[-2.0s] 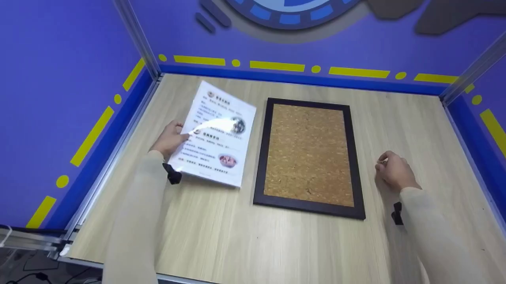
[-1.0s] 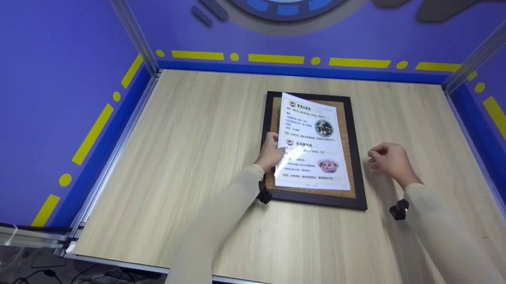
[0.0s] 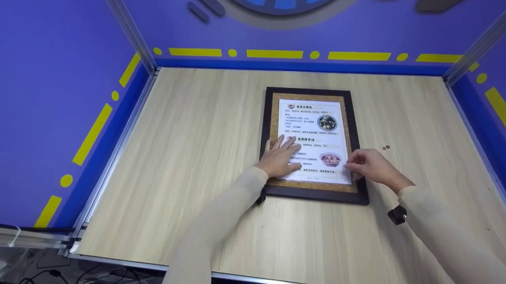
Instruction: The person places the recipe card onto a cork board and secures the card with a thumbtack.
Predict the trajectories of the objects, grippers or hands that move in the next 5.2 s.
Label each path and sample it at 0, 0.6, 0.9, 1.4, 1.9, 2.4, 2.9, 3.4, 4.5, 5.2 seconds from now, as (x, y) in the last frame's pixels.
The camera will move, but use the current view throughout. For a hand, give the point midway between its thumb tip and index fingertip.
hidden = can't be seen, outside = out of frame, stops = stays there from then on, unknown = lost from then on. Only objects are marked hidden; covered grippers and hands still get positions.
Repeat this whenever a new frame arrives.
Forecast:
metal thumbtack: (345, 165) (339, 170) (340, 169) (343, 175) stops
metal thumbtack: (388, 147) (388, 147) (388, 147) (388, 147) (388, 147) (388, 147) (388, 147) (388, 147) (388, 138) (342, 109)
right hand: (349, 170) (342, 174) (343, 172) (346, 177) (346, 180) (351, 171) (384, 152) (393, 153) (384, 136) (345, 112)

